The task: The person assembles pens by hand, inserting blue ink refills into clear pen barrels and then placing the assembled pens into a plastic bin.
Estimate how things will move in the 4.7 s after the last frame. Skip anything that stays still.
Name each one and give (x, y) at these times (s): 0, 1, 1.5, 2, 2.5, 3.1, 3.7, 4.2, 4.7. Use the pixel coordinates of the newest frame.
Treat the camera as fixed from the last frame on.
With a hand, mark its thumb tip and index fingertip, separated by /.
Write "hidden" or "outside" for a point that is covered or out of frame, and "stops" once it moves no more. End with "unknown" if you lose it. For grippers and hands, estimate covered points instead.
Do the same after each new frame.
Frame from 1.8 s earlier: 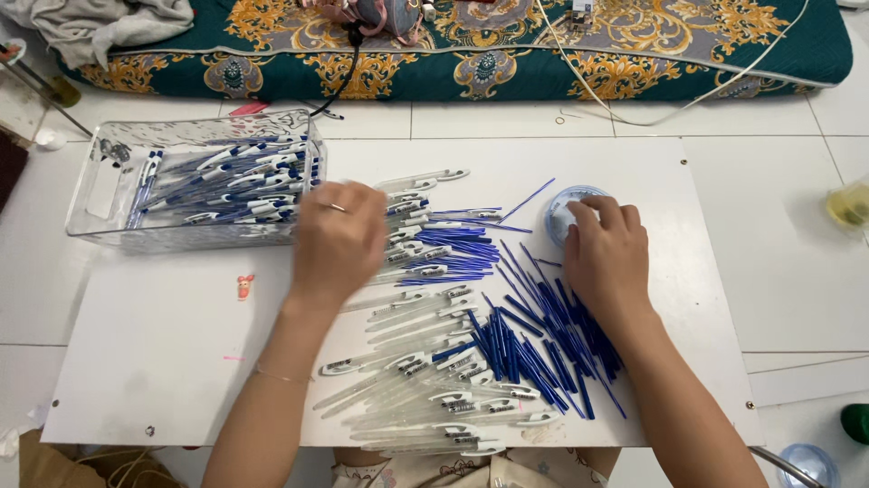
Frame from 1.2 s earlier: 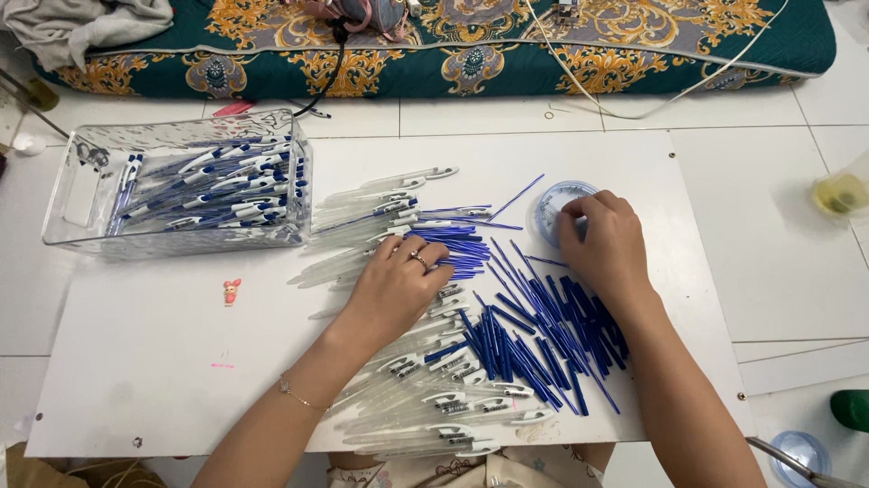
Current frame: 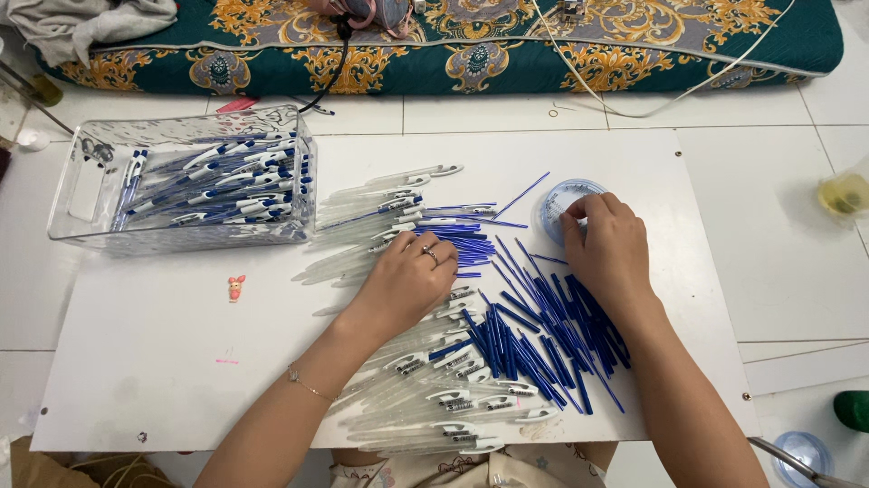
thin blue ink refill: hidden hidden (438, 240) (440, 243) (463, 263) (505, 235) (511, 233) (554, 245) (550, 258)
small metal spring: hidden (560, 204) (476, 272) (477, 277) (478, 279) hidden hidden hidden hidden
left hand: (449, 274)/(445, 275) (455, 262)/(459, 258) (430, 236)/(434, 221) (435, 236)/(437, 226) (469, 267)/(475, 259) (433, 296)/(419, 287) (419, 298)/(422, 277) (465, 283)/(470, 271) (477, 287)/(480, 280)
right hand: (571, 217)/(574, 217) (568, 207)/(564, 201) (486, 277)/(474, 271) (481, 281)/(473, 274) (479, 287)/(469, 277) (504, 263)/(497, 253) (503, 265)/(497, 255) (511, 262)/(514, 250) (501, 273)/(507, 265)

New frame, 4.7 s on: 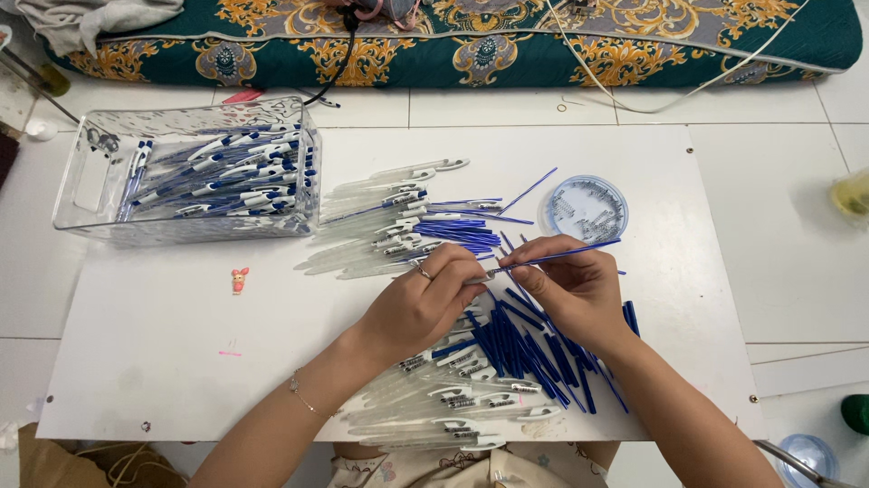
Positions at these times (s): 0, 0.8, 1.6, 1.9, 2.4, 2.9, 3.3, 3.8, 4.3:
thin blue ink refill: (557, 255) (551, 267) (532, 276) hidden hidden hidden hidden hidden hidden
clear pen barrel with white clip: (459, 281) (460, 282) (468, 283) (449, 270) (443, 280) (437, 266) (450, 271) (461, 277) (452, 273)
dark blue pen plunger: hidden hidden hidden hidden (521, 309) (530, 252) (518, 265) (511, 266) (503, 268)
left hand: (482, 283)/(485, 276) (480, 287)/(493, 274) (482, 289)/(486, 273) (468, 273)/(472, 250) (474, 269)/(488, 261) (460, 259)/(485, 246) (470, 267)/(477, 260) (480, 277)/(480, 276) (471, 267)/(471, 264)
right hand: (507, 270)/(513, 262) (508, 275)/(513, 269) (485, 288)/(485, 259) (509, 307)/(518, 299) (523, 316)/(524, 307) (524, 255)/(517, 246) (511, 263)/(504, 260) (498, 281)/(490, 272) (508, 268)/(506, 260)

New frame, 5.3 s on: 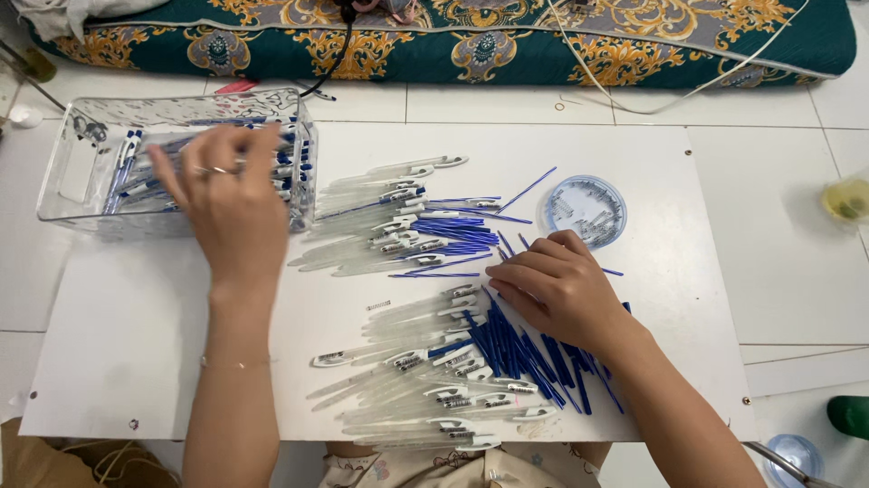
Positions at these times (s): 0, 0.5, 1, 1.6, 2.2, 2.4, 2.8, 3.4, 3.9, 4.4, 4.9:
pile of clear pen barrels: (421, 369) (421, 369) (421, 369) (422, 350) (414, 334) stops
thin blue ink refill: hidden hidden hidden hidden hidden hidden hidden hidden (529, 231) (530, 240) (490, 250)
small metal spring: hidden hidden hidden hidden hidden hidden hidden hidden (546, 222) (527, 237) (496, 283)
left hand: (250, 152)/(274, 130) (327, 176)/(325, 164) (476, 482)/(549, 392) (477, 444)/(478, 342) (425, 413)/(463, 312) (421, 423)/(460, 306) (471, 325)/(505, 296) (496, 277)/(498, 274) (467, 225)/(471, 225) (459, 223)/(465, 227) (465, 215)/(472, 220)
right hand: (494, 284)/(490, 274) (499, 281)/(492, 275) (579, 220)/(583, 191) (569, 223)/(574, 197) (574, 225)/(577, 212) (575, 225)/(577, 219) (582, 219)/(576, 204) (565, 213)/(553, 204) (542, 220)/(544, 211) (520, 271)/(528, 232) (497, 286)/(494, 282)

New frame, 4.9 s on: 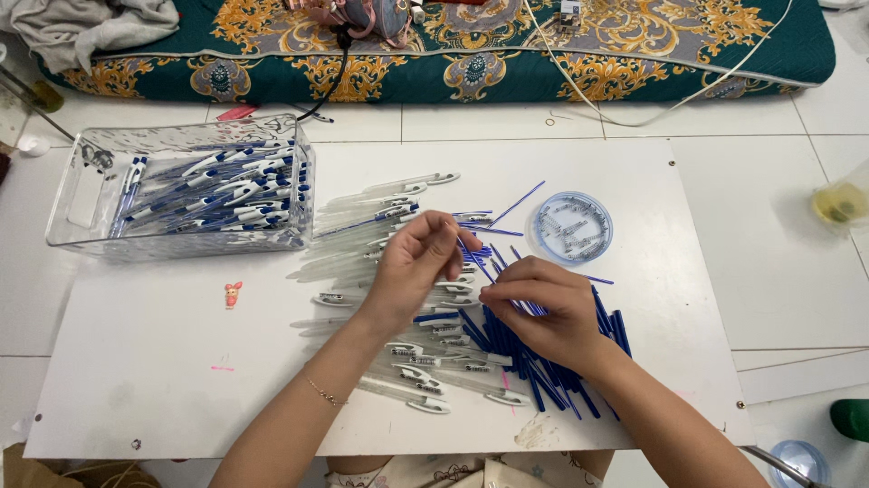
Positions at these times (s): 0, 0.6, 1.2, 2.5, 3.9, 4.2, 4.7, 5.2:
thin blue ink refill: (478, 262) (495, 271) (501, 275) (509, 286) hidden hidden hidden hidden
clear pen barrel with white clip: hidden hidden hidden (446, 300) (448, 251) (454, 260) stops
dark blue pen plunger: hidden hidden hidden hidden hidden (533, 295) (547, 247) (536, 249)
small metal spring: (485, 293) (525, 263) (506, 272) hidden hidden hidden hidden hidden
left hand: (453, 228)/(461, 233) (499, 270)/(505, 262) (500, 278)/(505, 266) (456, 305)/(450, 297) (469, 254)/(469, 248) (469, 262)/(469, 261) (475, 256)/(473, 251) (480, 261)/(477, 252)
right hand: (486, 295)/(482, 291) (539, 258)/(574, 216) (506, 282)/(531, 243) (542, 270)/(535, 274) (513, 313)/(510, 299) (510, 301)/(518, 296) (540, 251)/(538, 234) (549, 249)/(539, 242)

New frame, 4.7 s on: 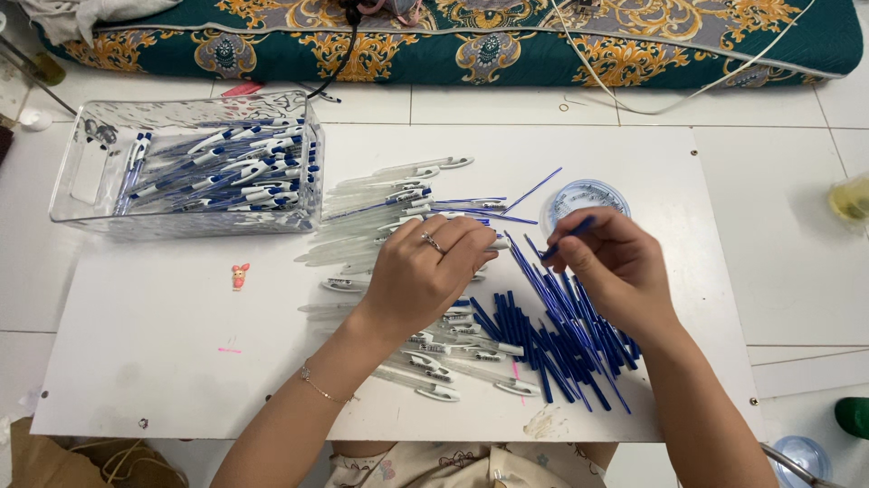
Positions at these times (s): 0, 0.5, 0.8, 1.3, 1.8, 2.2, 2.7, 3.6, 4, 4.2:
clear pen barrel with white clip: (471, 247) (474, 250) (474, 249) (480, 258) (486, 270) (481, 258) (491, 275) hidden hidden hidden
dark blue pen plunger: (568, 237) (557, 239) (570, 250) (548, 259) (540, 272) (532, 257) hidden hidden hidden hidden
left hand: (493, 245)/(493, 239) (499, 250)/(497, 241) (500, 248)/(500, 241) (502, 250)/(504, 251) (514, 263)/(516, 261) (500, 252)/(506, 248) (516, 279)/(511, 266) (298, 157)/(306, 153) (466, 311)/(470, 299) (454, 321)/(468, 293)
right hand: (561, 241)/(559, 223) (571, 239)/(561, 231) (573, 239)/(562, 210) (533, 256)/(538, 233) (522, 271)/(523, 247) (538, 254)/(536, 252) (529, 278)/(529, 267) (542, 235)/(543, 231) (533, 272)/(535, 273) (525, 280)/(530, 282)

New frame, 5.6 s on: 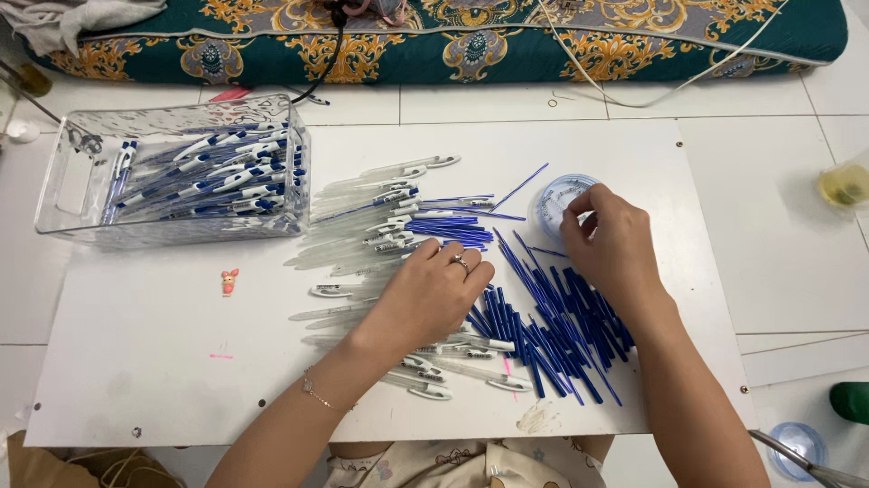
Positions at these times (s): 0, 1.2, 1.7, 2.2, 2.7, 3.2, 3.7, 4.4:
thin blue ink refill: hidden (510, 282) (520, 279) (520, 273) (512, 267) (505, 254) (499, 279) (494, 284)
dark blue pen plunger: hidden (491, 304) (497, 308) (495, 307) (486, 299) (428, 288) (443, 296) (446, 295)
small metal spring: hidden (512, 270) (531, 264) (529, 265) (507, 271) hidden hidden hidden
left hand: (471, 281)/(476, 277) (522, 293)/(517, 287) (516, 289)/(507, 304) (512, 288)/(503, 302) (505, 281)/(493, 294) (421, 299)/(422, 290) (428, 299)/(428, 291) (434, 298)/(433, 283)
right hand: (574, 219)/(575, 212) (515, 264)/(512, 265) (547, 241)/(551, 199) (533, 255)/(537, 233) (508, 268)/(494, 258) (512, 253)/(510, 255) (503, 280)/(501, 279) (499, 282)/(497, 284)

